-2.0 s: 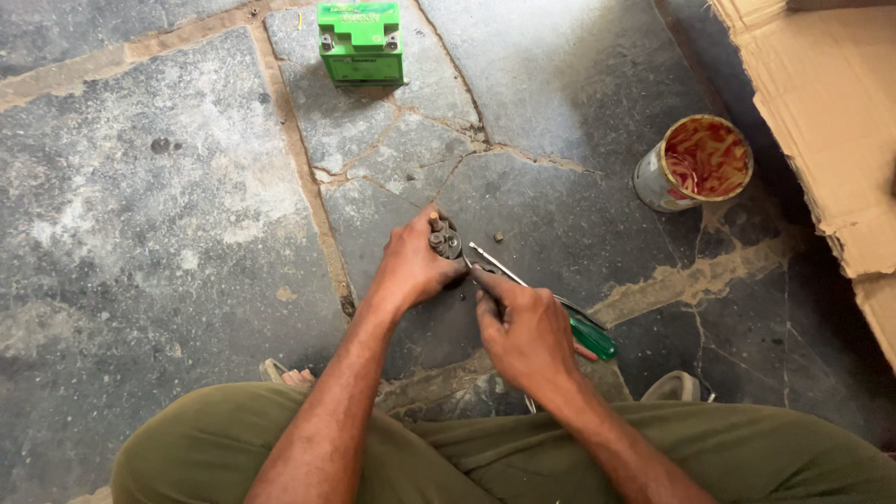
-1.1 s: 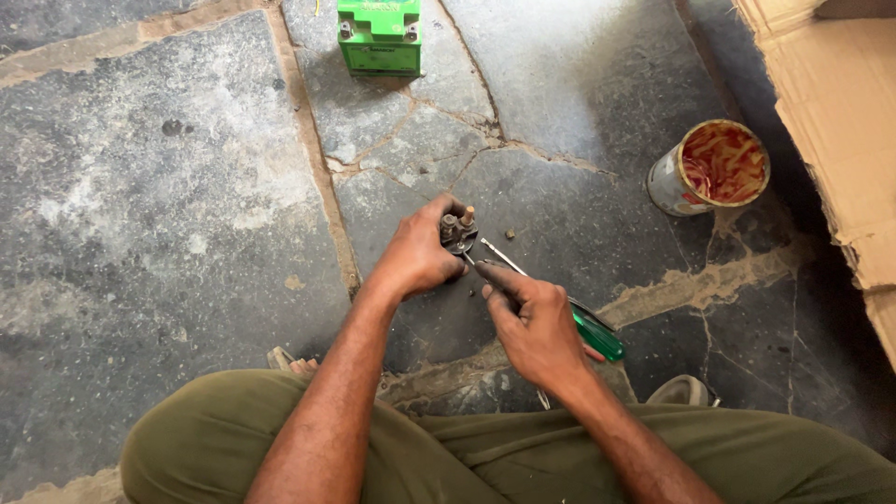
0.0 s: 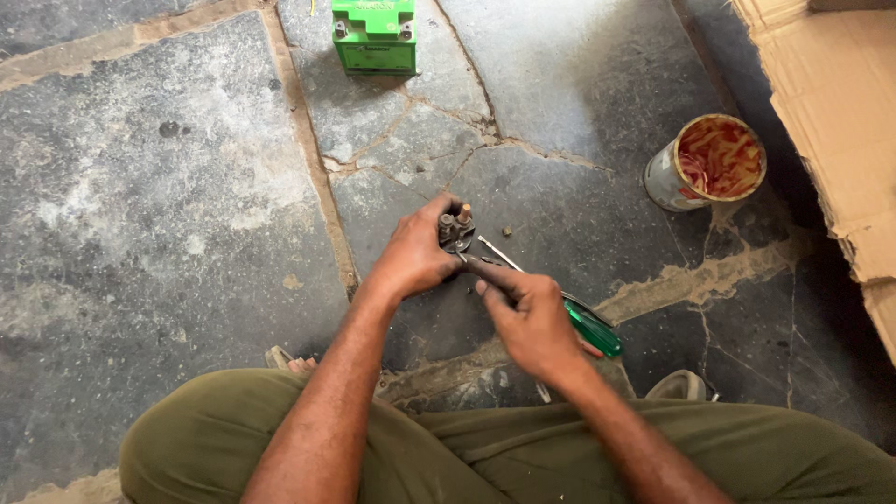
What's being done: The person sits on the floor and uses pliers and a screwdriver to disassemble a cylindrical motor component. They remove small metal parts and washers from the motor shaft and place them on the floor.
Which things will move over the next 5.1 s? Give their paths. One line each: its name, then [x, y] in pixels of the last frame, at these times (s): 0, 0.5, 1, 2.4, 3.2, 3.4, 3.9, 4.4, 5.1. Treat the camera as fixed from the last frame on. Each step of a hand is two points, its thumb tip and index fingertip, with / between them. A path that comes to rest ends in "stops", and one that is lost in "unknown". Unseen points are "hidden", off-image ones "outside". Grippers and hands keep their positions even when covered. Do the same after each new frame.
black cylindrical motor component: [454, 235] [467, 243] [465, 241] [446, 235] [453, 245] [449, 245] [448, 242] [456, 243] [473, 250]
thin bent metal rod: [504, 322] [517, 319] hidden [534, 272] [545, 277] [542, 266] [544, 264] [547, 275] [529, 279]
left hand: [471, 261]/[462, 211] [467, 259]/[460, 218] [469, 246]/[454, 223] [465, 263]/[452, 211] [467, 277]/[467, 230] [466, 277]/[466, 233] [470, 271]/[465, 223] [475, 270]/[465, 218] [487, 278]/[474, 228]
right hand: [483, 289]/[474, 263] [492, 280]/[483, 257] [486, 305]/[479, 260] [503, 273]/[497, 246] [499, 286]/[488, 258] [500, 279]/[487, 257] [495, 274]/[490, 254] [490, 282]/[486, 260] [490, 274]/[492, 242]

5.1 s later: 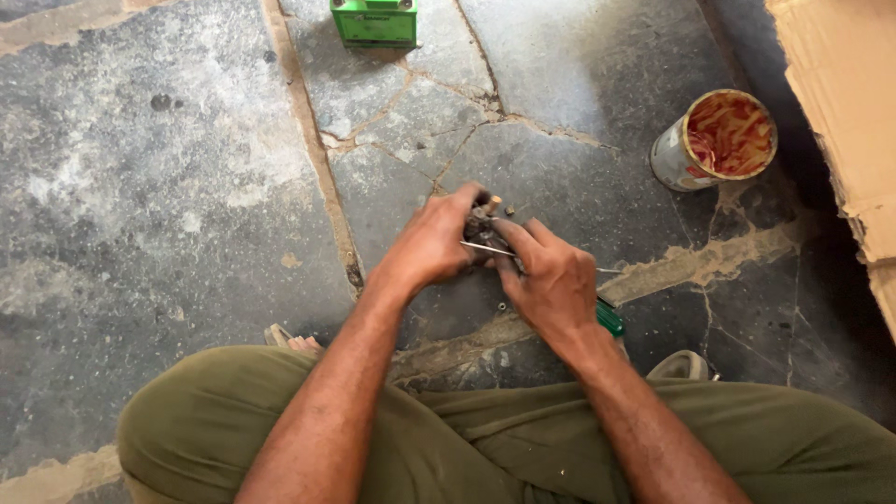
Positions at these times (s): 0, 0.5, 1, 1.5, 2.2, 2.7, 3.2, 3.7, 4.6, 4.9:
thin bent metal rod: [539, 259] [544, 258] [549, 257] [550, 260] [564, 241] [566, 244] [611, 235] [569, 242] [568, 243] [553, 241]
left hand: [495, 258]/[483, 205] [503, 263]/[490, 226] [502, 269]/[494, 224] [499, 268]/[494, 223] [482, 260]/[480, 200] [484, 261]/[482, 204] [488, 267]/[488, 209] [485, 259]/[484, 202] [484, 269]/[492, 217] [485, 273]/[492, 214]
right hand: [499, 253]/[501, 220] [501, 260]/[504, 223] [498, 261]/[503, 226] [498, 263]/[506, 231] [503, 248]/[502, 235] [503, 255]/[503, 246] [533, 221]/[541, 216] [506, 246]/[505, 237] [501, 260]/[500, 252] [496, 245]/[504, 241]

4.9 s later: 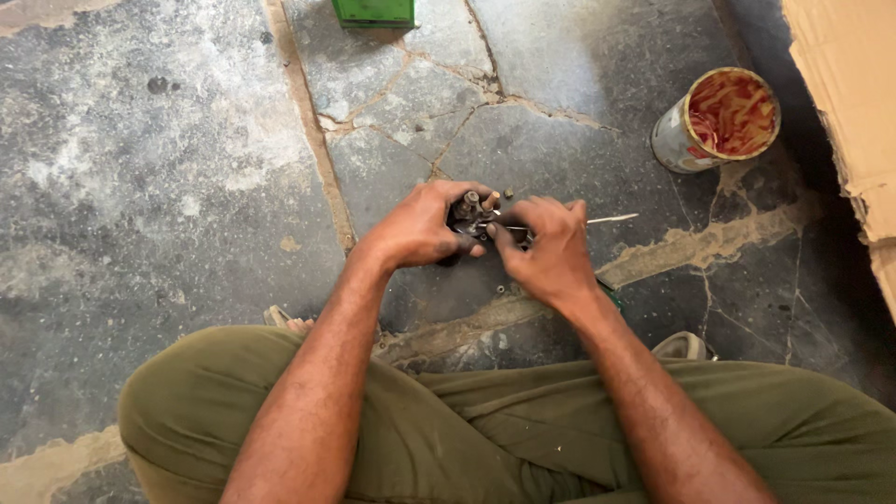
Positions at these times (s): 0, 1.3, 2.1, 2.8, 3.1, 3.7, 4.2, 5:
black cylindrical motor component: [468, 220] [482, 215] [486, 211] [479, 209] stops
thin bent metal rod: [552, 225] [541, 291] [535, 294] [538, 284] [537, 293] [523, 298] [534, 291] [530, 295]
left hand: [483, 259]/[491, 199] [490, 231]/[479, 186] [484, 220]/[472, 179] [498, 235]/[487, 192] [489, 243]/[491, 192] [490, 229]/[493, 195] [492, 234]/[488, 186] [486, 240]/[492, 197]
right hand: [494, 229]/[503, 226] [503, 228]/[500, 223] [504, 225]/[506, 218] [508, 216]/[509, 212] [498, 228]/[496, 224] [496, 232]/[500, 229] [499, 227]/[496, 220] [514, 221]/[512, 209]

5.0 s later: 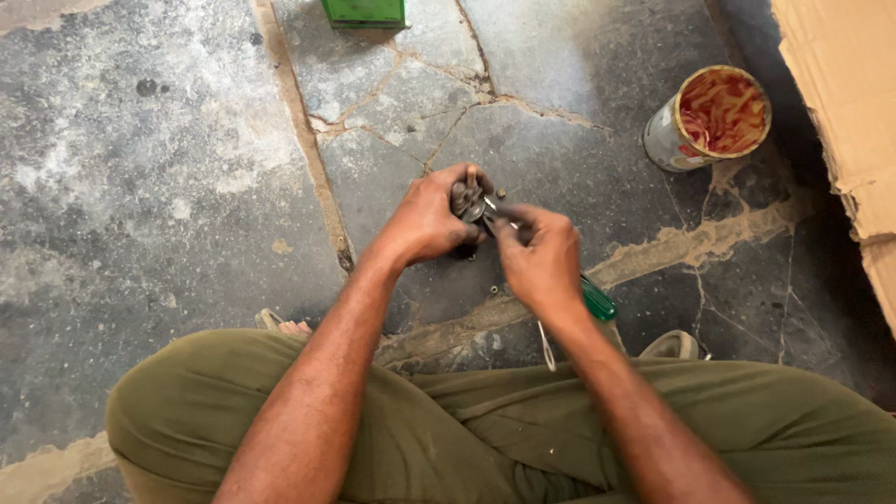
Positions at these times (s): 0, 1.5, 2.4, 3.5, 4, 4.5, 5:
black cylindrical motor component: [469, 207] [458, 211] [455, 221] [445, 229] [434, 230] [443, 225] [451, 217]
thin bent metal rod: [525, 291] [536, 284] [551, 223] [565, 224] [560, 218] [498, 219] [498, 281]
left hand: [479, 237]/[485, 194] [478, 239]/[485, 193] [470, 245]/[461, 182] [474, 249]/[466, 193] [472, 251]/[465, 193] [474, 248]/[466, 178] [472, 242]/[449, 177]
right hand: [508, 217]/[507, 205] [494, 229]/[487, 219] [503, 214]/[502, 198] [497, 244]/[491, 230] [498, 223]/[510, 220] [506, 222]/[511, 217] [543, 243]/[559, 222]

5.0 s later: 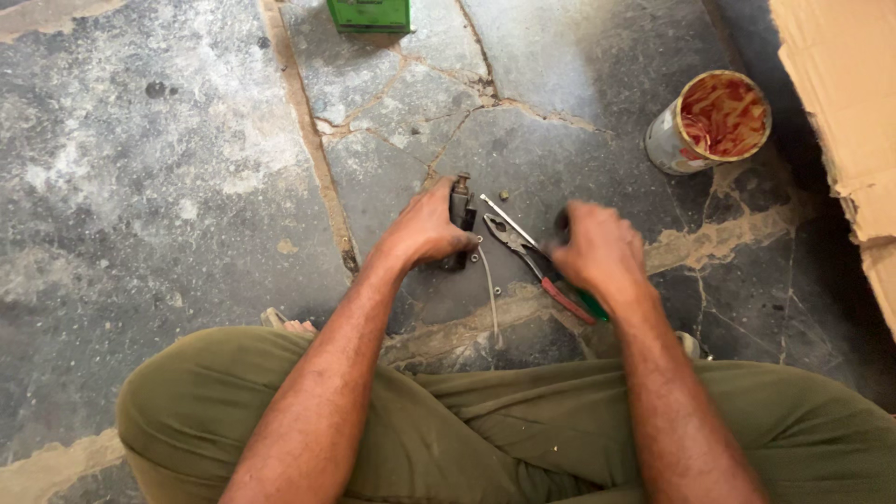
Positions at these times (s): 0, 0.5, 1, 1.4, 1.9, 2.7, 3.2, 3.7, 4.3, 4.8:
black cylindrical motor component: [459, 216] [464, 215] [461, 219] [491, 261] [493, 391] [520, 382] [520, 382] [498, 295] [393, 135] [368, 119]
red-handled pliers: [533, 265] [533, 265] [533, 265] [533, 265] [547, 278] [582, 305] [603, 317] [572, 260] [520, 170] [476, 177]
green-handled screwdriver: [552, 262] [550, 262] [564, 228] [583, 245] [610, 214] stops
left hand: [474, 247]/[452, 185] [477, 260]/[450, 186] [479, 266]/[422, 187] [484, 269]/[430, 197] [468, 291]/[421, 239] [431, 336]/[415, 323] [416, 333]/[401, 321] [407, 214]/[366, 175] [446, 199]/[403, 172] [430, 189]/[400, 167]
right hand: [543, 249]/[559, 228] [541, 266]/[541, 244] [562, 237]/[564, 224] [540, 246]/[558, 223] [556, 302]/[562, 259] [582, 322]/[592, 295] [585, 327]/[603, 301] [569, 260]/[560, 271] [527, 212]/[524, 186] [498, 208]/[503, 176]

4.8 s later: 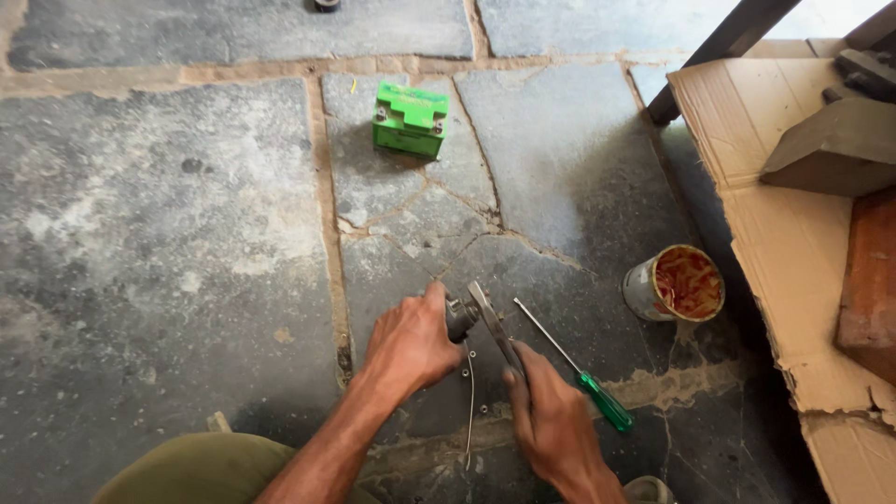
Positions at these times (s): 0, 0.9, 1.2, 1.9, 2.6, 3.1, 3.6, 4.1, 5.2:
black cylindrical motor component: [456, 318] [468, 328] [474, 329] [471, 336] [467, 337] [475, 332] [476, 333] [476, 343] [486, 340]
left hand: [457, 339]/[433, 312] [447, 343]/[441, 318] [449, 346]/[443, 318] [449, 340]/[440, 316] [446, 341]/[436, 317] [447, 351]/[439, 319] [441, 360]/[432, 324] [445, 361]/[432, 316] [486, 368]/[475, 329]
right hand: [518, 374]/[524, 343] [526, 370]/[529, 347] [525, 372]/[527, 356] [525, 380]/[528, 352] [520, 381]/[525, 355] [514, 381]/[520, 369] [515, 381]/[518, 368] [516, 385]/[523, 379] [523, 382]/[526, 353]

